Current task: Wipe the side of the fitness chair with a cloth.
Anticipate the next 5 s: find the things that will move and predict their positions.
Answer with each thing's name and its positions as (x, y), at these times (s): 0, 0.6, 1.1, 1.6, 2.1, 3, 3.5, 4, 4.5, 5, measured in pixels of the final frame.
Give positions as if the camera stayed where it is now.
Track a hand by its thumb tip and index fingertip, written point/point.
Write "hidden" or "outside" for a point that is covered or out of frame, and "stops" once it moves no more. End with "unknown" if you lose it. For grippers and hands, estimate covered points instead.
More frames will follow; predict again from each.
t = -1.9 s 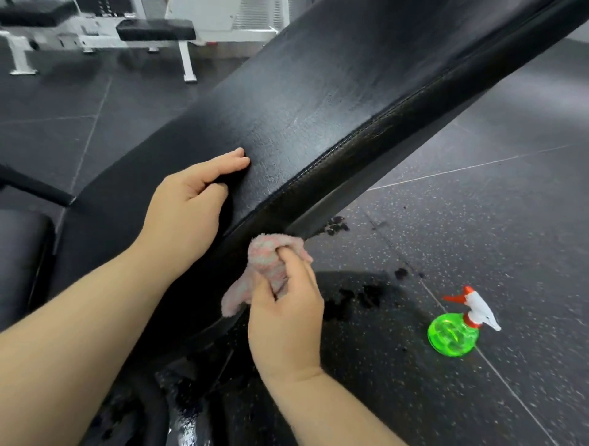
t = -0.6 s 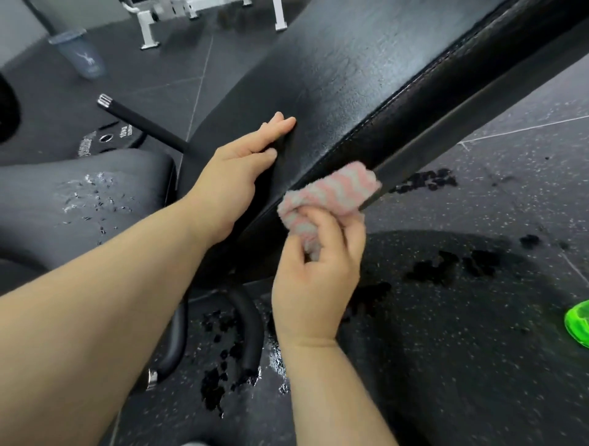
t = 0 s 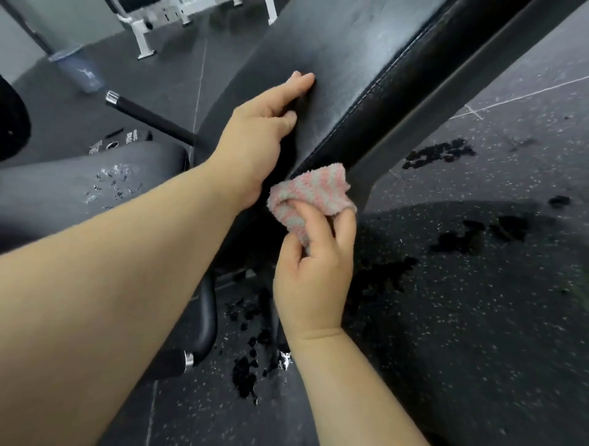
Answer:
pink and gray striped cloth: (311, 198) (314, 237) (326, 262) (318, 251) (312, 239) (245, 278) (254, 260) (240, 306) (198, 276) (219, 271)
left hand: (290, 126)/(311, 81) (236, 200)/(250, 165) (227, 210)/(242, 178) (230, 217)/(244, 181) (231, 221)/(246, 185) (189, 279)/(196, 260) (176, 275)/(202, 242) (248, 285)/(264, 299) (192, 274)/(188, 269) (199, 255)/(205, 239)
right hand: (301, 230)/(289, 197) (304, 265)/(300, 237) (309, 283)/(316, 252) (302, 277)/(302, 248) (308, 251)/(321, 219) (251, 282)/(243, 263) (258, 272)/(247, 240) (238, 300)/(214, 292) (243, 179)/(257, 180) (248, 178)/(255, 178)

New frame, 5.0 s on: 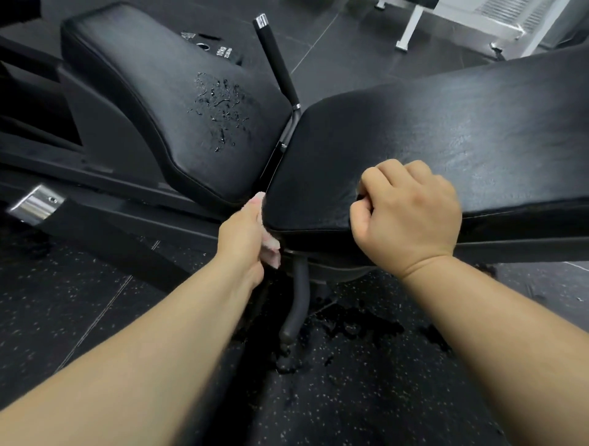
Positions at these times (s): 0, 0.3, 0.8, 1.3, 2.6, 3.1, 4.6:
pink and gray striped cloth: (267, 237) (263, 252) (268, 236) (306, 255) (358, 262) (471, 238) (338, 270)
left hand: (264, 214)/(271, 202) (259, 225)/(261, 246) (261, 201)/(274, 193) (299, 249)/(290, 232) (354, 258)/(361, 254) (482, 219)/(462, 216) (327, 210)/(379, 195)
right hand: (373, 193)/(375, 195) (374, 192)/(376, 195) (371, 193)/(375, 196) (366, 192)/(370, 197) (490, 163)/(503, 165) (492, 163)/(500, 169) (345, 265)/(359, 250)

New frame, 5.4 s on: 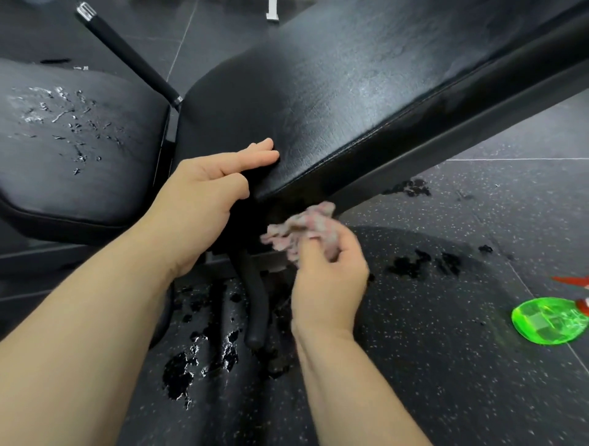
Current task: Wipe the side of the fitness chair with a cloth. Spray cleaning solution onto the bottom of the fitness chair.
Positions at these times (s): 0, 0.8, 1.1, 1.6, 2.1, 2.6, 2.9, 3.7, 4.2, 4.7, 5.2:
pink and gray striped cloth: (302, 233) (324, 284) (380, 285) (539, 336) (490, 314) (263, 306) (226, 325) (289, 308) (399, 278) outside outside
green spray bottle: (554, 319) (554, 319) (554, 319) (554, 319) (496, 320) (362, 349) (336, 322) (363, 320) (491, 293) outside outside
left hand: (240, 193)/(280, 152) (324, 313)/(333, 258) (387, 309)/(389, 271) (539, 335)/(544, 330) (488, 319)/(501, 310) (258, 321)/(270, 310) (223, 339)/(232, 317) (290, 318)/(294, 304) (392, 286)/(410, 279) outside outside
right hand: (309, 232)/(311, 208) (333, 274)/(308, 271) (377, 282)/(358, 285) (564, 308)/outside (487, 291)/(498, 304) (358, 302)/(337, 281) (314, 284)/(308, 248) (349, 271)/(334, 255) (456, 231)/(462, 201) outside outside

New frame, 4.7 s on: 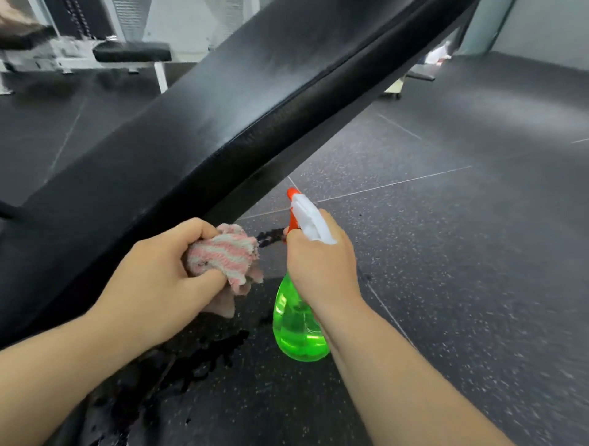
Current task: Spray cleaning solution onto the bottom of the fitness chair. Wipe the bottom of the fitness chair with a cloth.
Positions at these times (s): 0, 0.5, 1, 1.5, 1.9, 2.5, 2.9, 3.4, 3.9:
pink and gray striped cloth: (225, 262) (297, 125) (393, 35) (392, 36) (371, 165) (283, 327) (323, 313) (361, 287) (321, 318)
green spray bottle: (303, 292) (379, 199) (421, 152) (454, 123) (413, 192) (317, 358) (320, 375) stops
left hand: (228, 268)/(234, 249) (298, 133)/(301, 112) (384, 38)/(387, 22) (390, 38)/(389, 29) (368, 174)/(371, 154) (279, 333)/(281, 313) (314, 310)/(322, 297) (342, 260)/(334, 254) (345, 298)/(329, 306)
right hand: (297, 230)/(288, 203) (389, 149)/(384, 110) (441, 96)/(450, 49) (475, 66)/(483, 17) (417, 137)/(422, 115) (319, 334)/(325, 329) (323, 348)/(349, 315) (403, 289)/(399, 296) (348, 308)/(344, 311)

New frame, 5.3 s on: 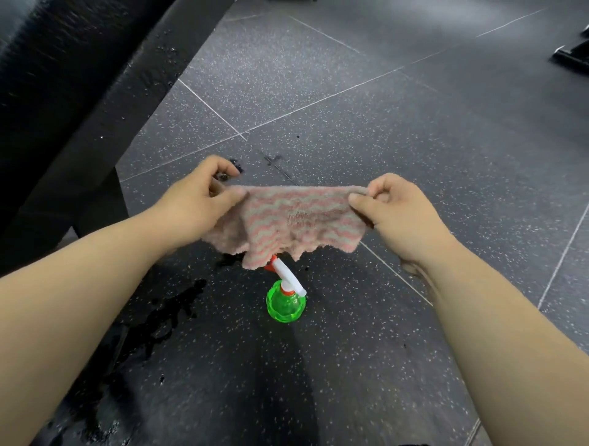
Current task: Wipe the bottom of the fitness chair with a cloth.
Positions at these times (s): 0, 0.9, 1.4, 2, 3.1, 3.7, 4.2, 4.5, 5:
pink and gray striped cloth: (290, 221) (296, 261) (301, 219) (305, 244) (341, 194) (342, 197) outside outside outside
left hand: (245, 191)/(244, 177) (254, 229)/(248, 209) (243, 177)/(246, 180) (296, 197)/(291, 201) (307, 204)/(316, 187) (306, 147)/(356, 158) outside outside outside
right hand: (353, 196)/(362, 202) (348, 250)/(363, 218) (362, 203)/(360, 212) (329, 198)/(336, 217) (362, 205)/(356, 165) (347, 206)/(334, 200) outside outside outside

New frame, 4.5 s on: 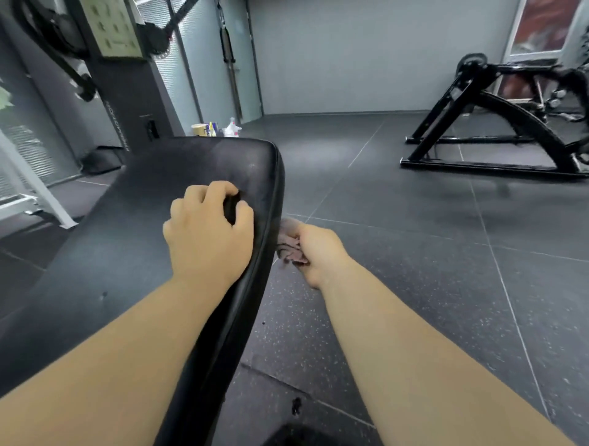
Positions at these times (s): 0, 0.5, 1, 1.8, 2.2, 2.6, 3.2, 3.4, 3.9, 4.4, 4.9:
pink and gray striped cloth: (291, 242) (279, 243) (277, 230) (272, 208) (263, 226) (278, 211) (258, 270) (239, 354) (225, 423) (208, 442) outside
left hand: (237, 199)/(234, 189) (229, 207)/(236, 193) (233, 208)/(240, 193) (231, 209)/(248, 194) (224, 214)/(234, 191) (220, 214)/(230, 194) (220, 245)/(214, 221) (224, 271)/(207, 238) (213, 369)/(181, 314) (182, 375)/(164, 334) outside
right hand: (281, 233)/(275, 236) (275, 220)/(271, 229) (255, 216)/(252, 226) (272, 184)/(257, 189) (266, 196)/(249, 200) (262, 206)/(263, 201) (251, 238)/(243, 247) (232, 303)/(218, 324) (210, 401)/(195, 409) (202, 430)/(164, 428) outside

